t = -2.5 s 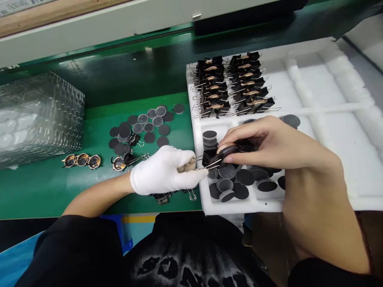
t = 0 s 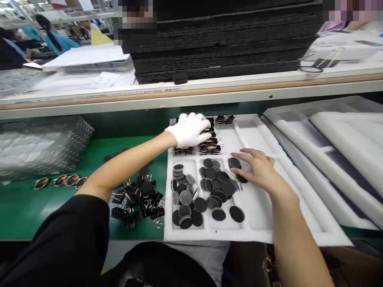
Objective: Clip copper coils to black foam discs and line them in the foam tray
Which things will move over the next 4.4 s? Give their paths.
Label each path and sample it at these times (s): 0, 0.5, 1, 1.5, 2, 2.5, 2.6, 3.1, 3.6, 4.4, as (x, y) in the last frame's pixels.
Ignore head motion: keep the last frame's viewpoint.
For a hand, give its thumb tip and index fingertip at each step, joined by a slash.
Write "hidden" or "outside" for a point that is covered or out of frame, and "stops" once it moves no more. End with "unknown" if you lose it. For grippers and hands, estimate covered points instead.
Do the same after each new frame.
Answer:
copper ring: (102, 187) (102, 187) (94, 190) (143, 171) (159, 169) (169, 164) (166, 166) (162, 174) (162, 186) (171, 165)
black foam disc: (235, 163) (209, 168) (172, 173) (150, 168) (160, 170) (170, 164) (167, 167) (164, 177) (164, 190) (171, 165)
black binder clip: hidden hidden hidden hidden hidden (143, 185) (143, 185) (168, 167) (168, 182) (169, 171)
left hand: (208, 134)/(206, 129) (91, 177)/(95, 171) (99, 193)/(98, 173) (146, 177)/(149, 150) (149, 172)/(155, 155) (140, 182)/(133, 181) (142, 177)/(134, 176) (154, 176)/(142, 171) (158, 197)/(139, 185) (157, 179)/(139, 184)

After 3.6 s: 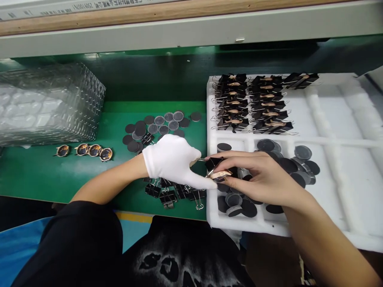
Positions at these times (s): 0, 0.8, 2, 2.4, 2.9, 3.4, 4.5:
copper ring: (221, 174) (241, 147) (226, 151) (229, 158) (244, 147) (254, 166) (318, 138)
black foam disc: (221, 178) (239, 147) (226, 153) (230, 161) (245, 147) (251, 167) (282, 140)
black binder clip: (213, 163) (219, 151) (221, 166) (225, 172) (246, 168) (269, 165) (315, 139)
black binder clip: hidden hidden (213, 146) (215, 156) (216, 148) (235, 172) (300, 134)
left hand: (214, 186)/(181, 166) (216, 165)/(187, 167) (205, 139)/(189, 151) (211, 169)/(182, 159) (209, 157)/(185, 156) (219, 181)/(195, 177) (274, 135)/(244, 145)
right hand: (219, 176)/(213, 176) (233, 148)/(234, 140) (223, 151)/(213, 143) (226, 162)/(217, 162) (240, 147)/(230, 146) (241, 174)/(237, 168) (288, 156)/(316, 93)

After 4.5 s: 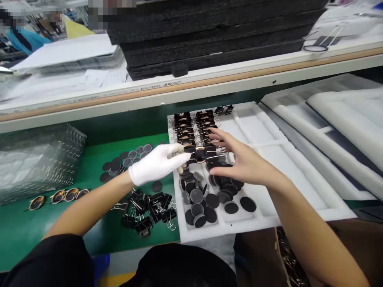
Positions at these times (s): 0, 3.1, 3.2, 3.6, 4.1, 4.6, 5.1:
copper ring: (200, 154) hidden hidden (215, 121) stops
black binder clip: (210, 153) hidden hidden (219, 120) stops
black binder clip: (190, 154) hidden hidden (211, 123) stops
copper ring: (83, 194) (87, 198) (88, 194) (143, 171) (166, 171) (169, 168) (163, 175)
black foam disc: hidden hidden (198, 166) (164, 172) (169, 173) (176, 167) (172, 174)
left hand: (193, 154)/(184, 164) (93, 202)/(89, 193) (96, 198)/(90, 191) (150, 176)/(143, 162) (167, 177)/(167, 167) (144, 193)/(141, 181) (141, 179)/(132, 181)

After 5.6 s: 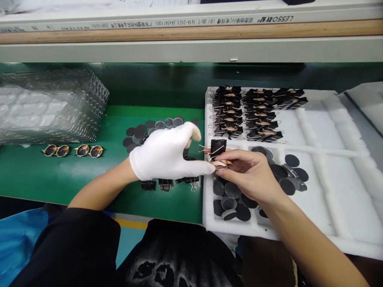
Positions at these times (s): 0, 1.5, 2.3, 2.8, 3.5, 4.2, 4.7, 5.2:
copper ring: (221, 164) (253, 138) (219, 166) (220, 172) (235, 168) (235, 173) (231, 164) (226, 157)
black foam disc: (221, 167) (256, 138) (220, 169) (220, 174) (236, 169) (235, 175) (231, 166) (226, 160)
black binder clip: (218, 147) (242, 149) (221, 181) hidden hidden hidden (243, 166) (238, 160)
black binder clip: hidden hidden (202, 147) (208, 161) (217, 162) (218, 172) (218, 164) (214, 159)
left hand: (208, 166)/(195, 145) (193, 138)/(174, 148) (200, 135)/(189, 147) (205, 176)/(179, 162) (212, 172)/(184, 173) (217, 181)/(186, 180) (220, 163)/(202, 175) (215, 157)/(210, 162)
right hand: (213, 171)/(218, 159) (248, 138)/(246, 135) (215, 171)/(208, 166) (212, 177)/(205, 172) (226, 175)/(226, 167) (225, 179)/(226, 174) (227, 174)/(240, 165) (217, 165)/(220, 152)

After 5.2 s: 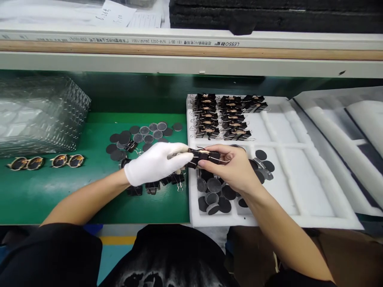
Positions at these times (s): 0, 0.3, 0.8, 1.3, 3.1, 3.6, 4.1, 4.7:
copper ring: (203, 155) (207, 156) (265, 122) (261, 111) hidden hidden hidden (254, 116)
black foam disc: (203, 159) (207, 159) (257, 128) (257, 115) hidden hidden hidden hidden
black binder clip: (214, 157) (218, 158) (280, 120) (267, 109) hidden hidden hidden (259, 115)
black binder clip: (193, 158) (197, 158) (240, 130) (245, 116) hidden hidden hidden (247, 117)
copper ring: (75, 161) (75, 161) (75, 161) (75, 161) (110, 163) (109, 165) (98, 153) (180, 153)
black foam disc: hidden hidden hidden hidden hidden hidden (222, 166) (185, 147)
copper ring: (59, 161) (59, 161) (59, 161) (59, 161) (96, 161) hidden hidden (98, 159)
copper ring: (35, 163) (35, 163) hidden hidden (82, 158) hidden hidden (86, 154)
copper ring: (19, 164) (19, 164) hidden hidden (67, 163) hidden hidden (72, 159)
left hand: (194, 156)/(191, 161) (194, 156)/(193, 159) (192, 168)/(197, 150) (188, 167)/(194, 159) (74, 166)/(63, 158) (116, 173)/(112, 160) (105, 161)/(101, 148) (190, 164)/(194, 131)
right hand: (196, 163)/(200, 152) (200, 164)/(203, 153) (259, 129)/(258, 123) (254, 113)/(257, 109) unknown

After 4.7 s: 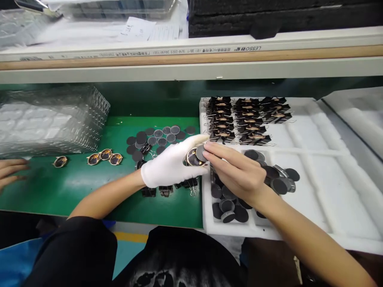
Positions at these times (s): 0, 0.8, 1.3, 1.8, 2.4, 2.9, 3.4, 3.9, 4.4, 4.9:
copper ring: (195, 157) (201, 159) (217, 154) (204, 172) (208, 184) (214, 176) (222, 168) (225, 153) (220, 160) (209, 165)
black foam disc: (202, 152) (202, 159) (219, 153) (205, 174) (208, 186) (215, 178) (223, 168) (227, 153) (222, 159) (211, 166)
black binder clip: hidden hidden (191, 166) (200, 152) (195, 173) (202, 166) (209, 165) (218, 145) (230, 147) (220, 156)
black binder clip: hidden hidden hidden hidden hidden hidden hidden hidden (192, 166) (205, 156)
left hand: (206, 169)/(210, 136) (200, 166)/(213, 136) (187, 167)/(194, 161) (200, 153)/(194, 150) (199, 184)/(174, 172) (197, 173)/(174, 169) (203, 173)/(182, 175) (199, 166)/(191, 166) (187, 159)/(182, 164) (197, 148)/(194, 160)
right hand: (216, 162)/(206, 156) (199, 164)/(199, 150) (214, 154)/(215, 150) (204, 177)/(205, 170) (205, 190)/(202, 188) (213, 181)/(209, 175) (218, 172)/(215, 160) (223, 155)/(220, 146) (219, 158)/(220, 153) (208, 167)/(212, 156)

